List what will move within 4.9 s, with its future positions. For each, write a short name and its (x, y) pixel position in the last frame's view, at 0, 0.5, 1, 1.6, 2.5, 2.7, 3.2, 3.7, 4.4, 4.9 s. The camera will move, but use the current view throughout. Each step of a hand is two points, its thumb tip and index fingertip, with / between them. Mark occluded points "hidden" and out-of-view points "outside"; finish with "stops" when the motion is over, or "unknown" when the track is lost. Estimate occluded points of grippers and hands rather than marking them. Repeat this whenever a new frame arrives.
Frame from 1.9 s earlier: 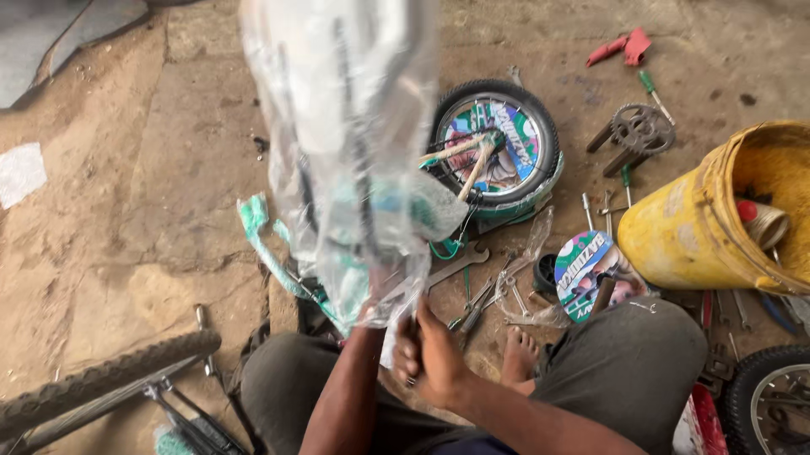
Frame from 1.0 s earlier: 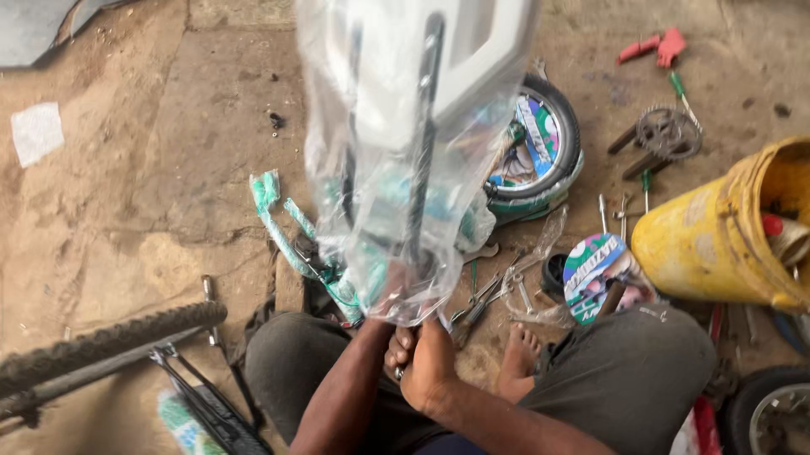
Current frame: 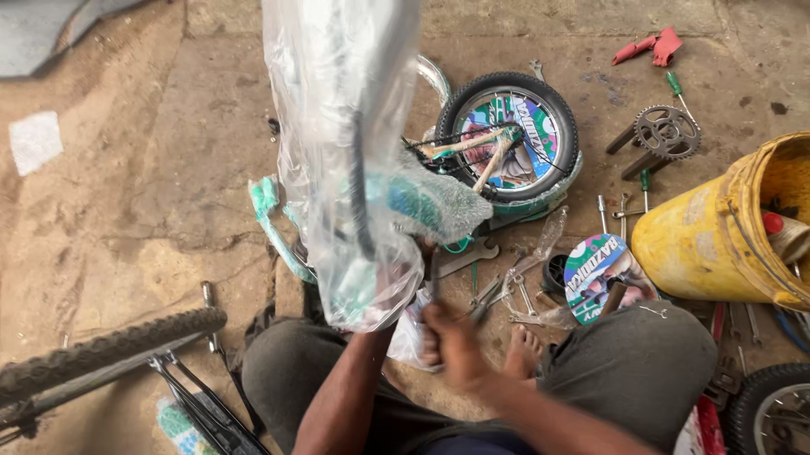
plastic-wrapped bicycle saddle with backrest: (364, 164) (353, 181) (370, 182) (353, 190) (367, 182) (366, 176) (340, 169) (347, 186) (371, 176) (357, 191)
steel ring spanner: (434, 297) (476, 274) (447, 299) (477, 277) (483, 285) (485, 267) (433, 305) (483, 266) (419, 309) (482, 267)
left hand: (409, 244)/(414, 254) (416, 240)/(422, 254) (427, 246)/(425, 257) (412, 250)/(422, 260) (431, 246)/(432, 261) (426, 248)/(427, 263) (415, 226)/(421, 225) (410, 252)/(423, 263) (432, 248)/(425, 263) (417, 252)/(421, 270)
right hand: (428, 290)/(420, 309) (476, 273)/(479, 295) (430, 292)/(427, 310) (486, 281)/(491, 298) (485, 291)/(481, 308) (496, 277)/(497, 290) (441, 296)/(429, 310) (492, 275)/(504, 284) (427, 304)/(411, 314) (484, 271)/(486, 281)

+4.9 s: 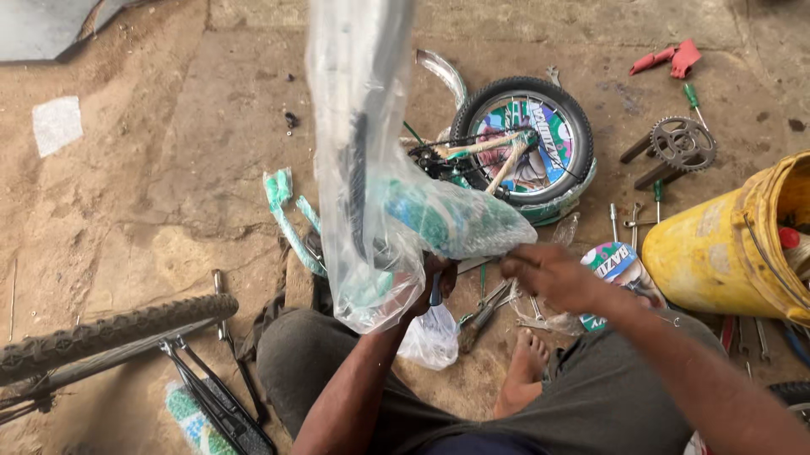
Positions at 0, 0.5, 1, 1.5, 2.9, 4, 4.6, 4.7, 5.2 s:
plastic-wrapped bicycle saddle with backrest: (382, 177) (380, 175) (397, 175) (408, 173) (361, 174) (382, 168) (345, 163) (363, 169) (407, 165)
steel ring spanner: (504, 260) (512, 256) (524, 257) (513, 262) (505, 281) (507, 259) (464, 306) (494, 285) (486, 294)
left hand: (439, 242)/(441, 260) (449, 247)/(451, 263) (437, 247)/(448, 254) (461, 251)/(454, 256) (431, 241)/(437, 250) (435, 241)/(443, 253) (427, 227)/(434, 237) (435, 236)/(444, 248) (457, 243)/(453, 254)
right hand: (507, 264)/(506, 274) (523, 261)/(526, 280) (533, 260)/(535, 272) (521, 271)/(529, 286) (517, 291)/(522, 306) (526, 269)/(540, 282) (472, 308)/(459, 319) (498, 300)/(494, 317) (470, 292)/(465, 302)

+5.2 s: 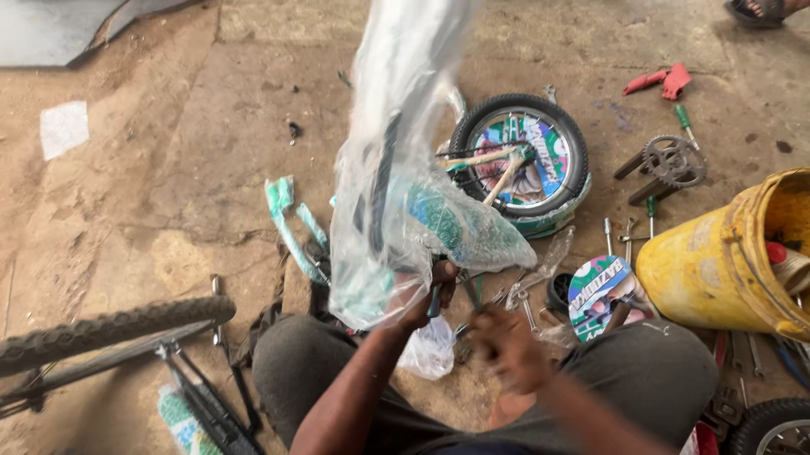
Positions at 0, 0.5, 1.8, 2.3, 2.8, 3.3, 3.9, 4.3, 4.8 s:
plastic-wrapped bicycle saddle with backrest: (402, 183) (350, 196) (401, 199) (385, 200) (388, 192) (330, 182) (366, 199) (368, 178) (386, 199)
steel ring spanner: (477, 310) (485, 301) (503, 311) (497, 300) (444, 330) (469, 294) (490, 311) (435, 313) (512, 287)
left hand: (450, 260)/(445, 270) (436, 281)/(435, 286) (432, 273)/(437, 281) (443, 280)/(446, 287) (437, 267)/(438, 270) (403, 245)/(424, 250) (425, 273)/(427, 286) (434, 239)/(439, 242) (435, 264)/(448, 279)
right hand: (462, 308)/(457, 318) (487, 301)/(482, 316) (519, 320)/(525, 333) (499, 306)/(505, 315) (450, 314)/(431, 331) (475, 303)/(476, 325) (506, 324)/(493, 337) (446, 316)/(429, 322) (531, 292)/(526, 311)

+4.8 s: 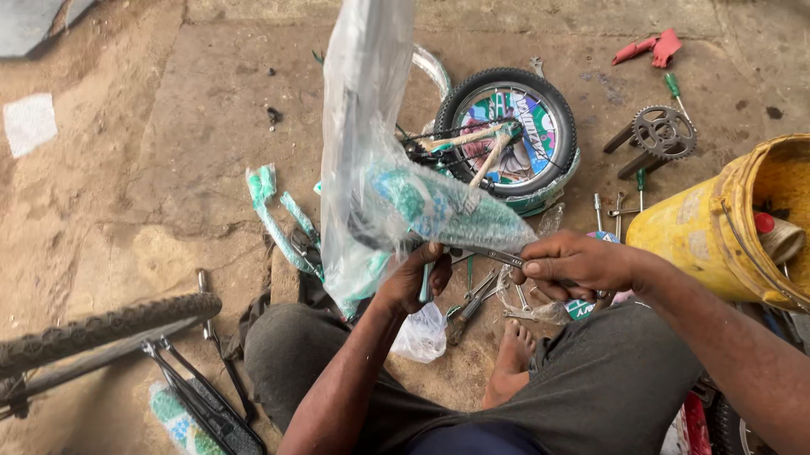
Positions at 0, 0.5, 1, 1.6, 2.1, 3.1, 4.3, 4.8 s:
plastic-wrapped bicycle saddle with backrest: (382, 174) (376, 169) (362, 171) (366, 185) (396, 147) (402, 161) (390, 165) (376, 154)
steel ring spanner: (513, 260) (512, 245) (461, 294) (508, 274) (434, 283) (446, 300) (485, 292) (475, 293)
left hand: (434, 240)/(448, 255) (432, 230)/(441, 242) (437, 231)/(437, 242) (438, 254)/(443, 264) (443, 224)/(441, 239) (448, 235)/(446, 252) (436, 242)/(434, 253) (431, 224)/(436, 234)
right hand: (532, 265)/(527, 284) (529, 252)/(524, 275) (462, 289)/(447, 294) (526, 280)/(529, 290) (440, 289)/(425, 295) (449, 306)/(433, 311) (490, 301)/(471, 299) (483, 298)/(468, 311)

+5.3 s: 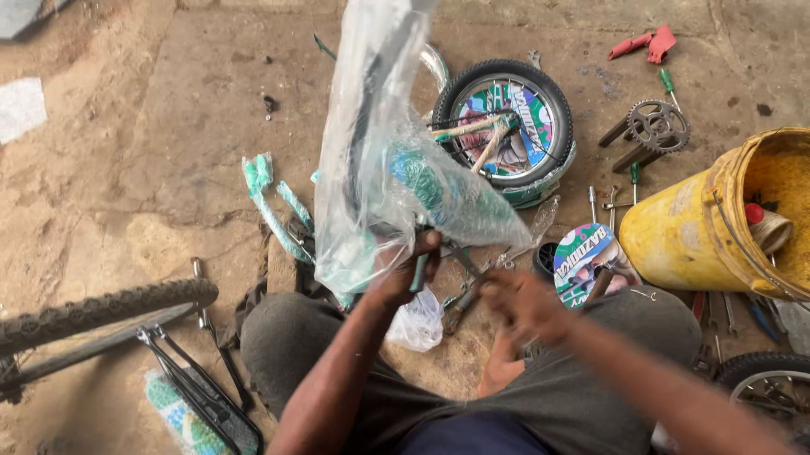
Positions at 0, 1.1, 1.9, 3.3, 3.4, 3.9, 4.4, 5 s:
plastic-wrapped bicycle saddle with backrest: (386, 154) (368, 151) (413, 167) (323, 152) (300, 167) outside outside outside
steel ring spanner: (478, 276) (441, 297) (494, 279) (440, 291) (462, 280) (441, 273) (458, 276) (472, 275)
left hand: (437, 231)/(437, 239) (429, 228)/(432, 232) (439, 258)/(436, 265) (403, 223)/(398, 215) (387, 244)/(382, 239) (202, 454)/(210, 454) (198, 426)/(209, 426) (150, 365)/(142, 347)
right hand: (467, 290)/(460, 298) (448, 290)/(434, 302) (501, 288)/(488, 291) (452, 268)/(441, 281) (464, 270)/(450, 277) (435, 255)/(422, 267) (448, 266)/(448, 264) (403, 301)/(412, 310)

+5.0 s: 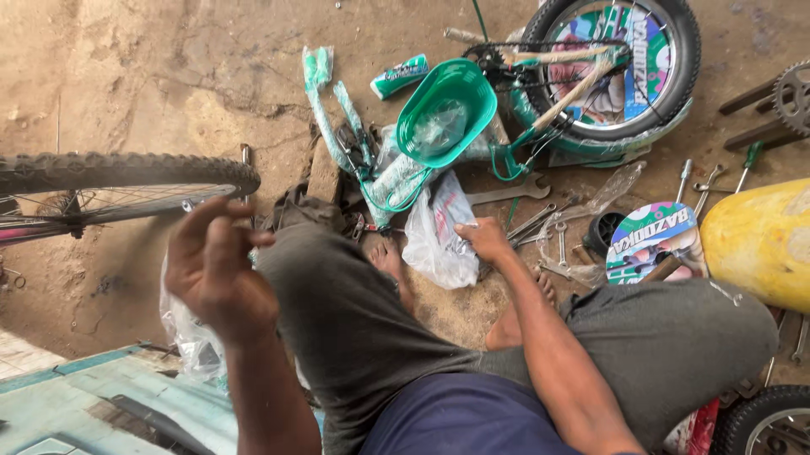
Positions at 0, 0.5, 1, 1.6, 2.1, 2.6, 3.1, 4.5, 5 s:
clear parts bag with red print: (451, 217) (539, 243) (498, 173) (515, 223) (503, 186) (495, 204) (595, 248) (471, 260) (535, 221)
left hand: (226, 219)/(221, 199) (482, 184)/(492, 193) (441, 150)/(468, 143) (480, 166)/(475, 136) (499, 196)/(474, 167) (511, 184)/(504, 182) (617, 219)/(598, 224) (491, 237)/(484, 232) (528, 233)/(510, 220)
right hand: (457, 228)/(464, 240) (575, 276)/(575, 270) (538, 227)/(520, 203) (527, 221)/(506, 207) (490, 231)/(504, 223) (484, 243)/(507, 218) (605, 256)/(603, 247) (448, 278)/(449, 269) (495, 258)/(500, 232)

